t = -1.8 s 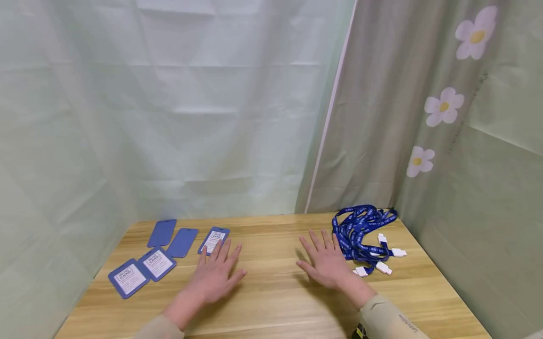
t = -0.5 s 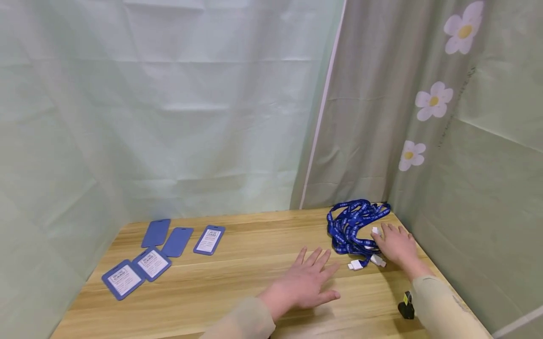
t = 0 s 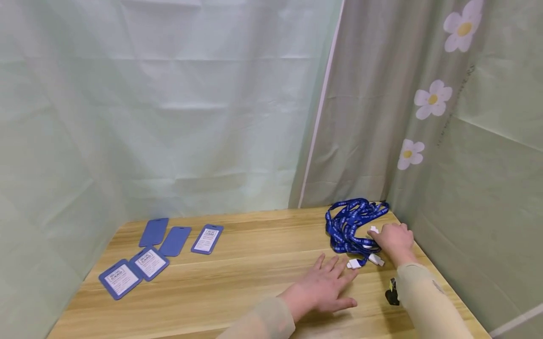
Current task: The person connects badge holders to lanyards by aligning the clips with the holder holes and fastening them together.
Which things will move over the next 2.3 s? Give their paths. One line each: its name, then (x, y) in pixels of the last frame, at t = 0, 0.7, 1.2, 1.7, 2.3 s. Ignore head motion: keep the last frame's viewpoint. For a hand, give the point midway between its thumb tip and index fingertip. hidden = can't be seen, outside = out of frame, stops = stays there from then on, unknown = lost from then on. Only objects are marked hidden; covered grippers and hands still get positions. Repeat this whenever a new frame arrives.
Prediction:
blue lanyard with white clip: (355, 231) (355, 230) (364, 225) (372, 220) (406, 215)
left hand: (350, 287) (342, 277) unknown
right hand: (369, 238) (368, 238) (369, 214) (373, 194) (394, 166)

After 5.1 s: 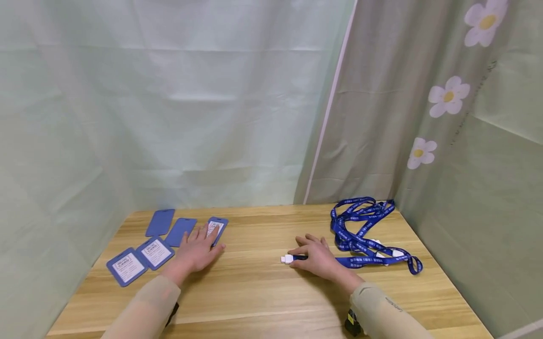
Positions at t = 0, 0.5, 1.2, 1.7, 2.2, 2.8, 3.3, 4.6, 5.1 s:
blue badge holder with white card: (213, 232) (216, 233) (228, 243) (233, 249) (238, 258) (239, 267) (240, 268) (238, 272) (237, 272)
left hand: (211, 236) (217, 242) (226, 257) (232, 266) (231, 278) (228, 284) (228, 269) (226, 273) (224, 273)

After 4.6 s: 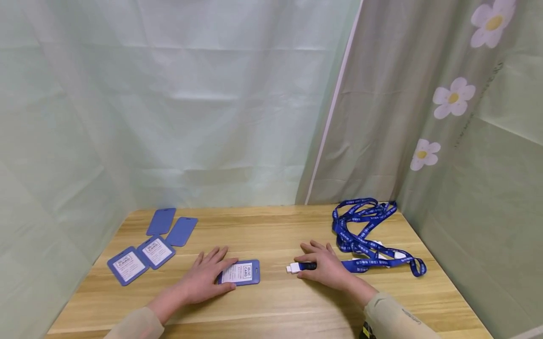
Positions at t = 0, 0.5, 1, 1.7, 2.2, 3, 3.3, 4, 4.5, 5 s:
blue badge holder with white card: (239, 272) (238, 272) (242, 272) (252, 271) stops
blue lanyard with white clip: (363, 264) (363, 264) (363, 265) (357, 263) (354, 264) stops
left hand: (227, 273) (225, 273) (228, 272) (238, 271) (238, 269) (233, 270) unknown

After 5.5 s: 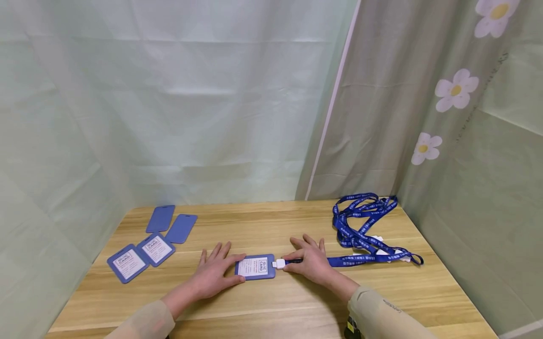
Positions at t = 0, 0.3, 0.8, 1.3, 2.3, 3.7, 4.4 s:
blue badge holder with white card: (255, 267) (255, 267) (256, 267) (256, 267) (244, 268) (227, 267) (229, 269)
blue lanyard with white clip: (351, 260) (351, 260) (351, 260) (352, 260) (344, 262) (316, 270) (311, 272)

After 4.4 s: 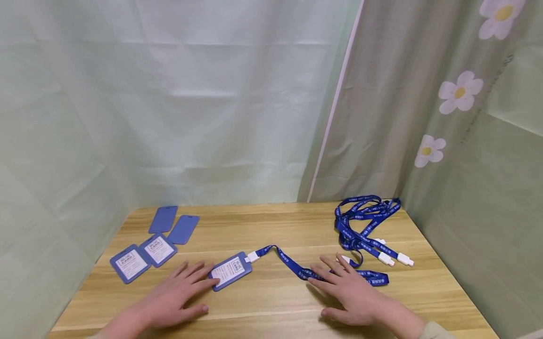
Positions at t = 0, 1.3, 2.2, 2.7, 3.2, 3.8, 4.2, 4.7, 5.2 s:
blue badge holder with white card: (230, 270) (253, 256) (258, 253) (269, 241) (281, 230) (286, 226) stops
blue lanyard with white clip: (312, 274) (292, 255) (289, 261) (289, 241) (299, 218) (304, 211) (304, 211) (305, 213) (307, 218)
left hand: (205, 293) (236, 279) (243, 281) (260, 265) (275, 252) (280, 247) (282, 247) (280, 247) (270, 250)
right hand: (304, 297) (284, 277) (300, 273) (296, 250) (298, 237) (297, 226) (297, 228) (296, 229) (293, 240)

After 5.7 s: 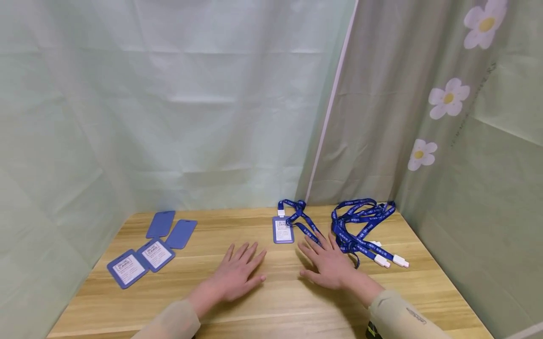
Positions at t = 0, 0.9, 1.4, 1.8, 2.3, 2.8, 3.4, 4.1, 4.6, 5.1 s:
blue lanyard with white clip: (355, 232) (355, 232) (355, 232) (355, 232) (355, 232) (355, 233) (356, 233) (361, 222) (355, 224) (349, 237)

